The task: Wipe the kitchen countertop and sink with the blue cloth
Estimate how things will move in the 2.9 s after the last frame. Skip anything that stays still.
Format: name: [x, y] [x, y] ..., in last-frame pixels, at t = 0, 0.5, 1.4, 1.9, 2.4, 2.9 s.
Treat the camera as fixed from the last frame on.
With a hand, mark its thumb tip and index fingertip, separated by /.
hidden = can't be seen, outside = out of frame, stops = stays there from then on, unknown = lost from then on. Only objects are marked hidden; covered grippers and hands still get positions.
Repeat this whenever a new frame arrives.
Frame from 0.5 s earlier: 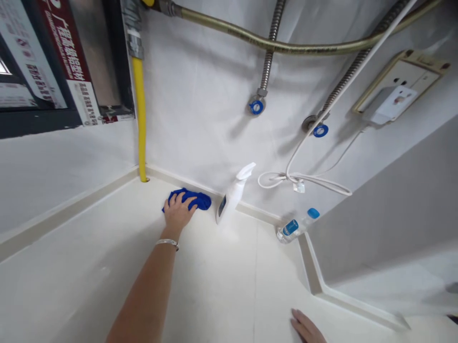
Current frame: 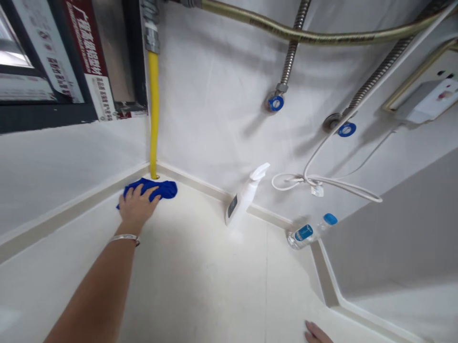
blue cloth: [148, 191] [92, 235] outside hidden hidden hidden
left hand: [159, 194]/[154, 187] [97, 245]/[97, 230] unknown

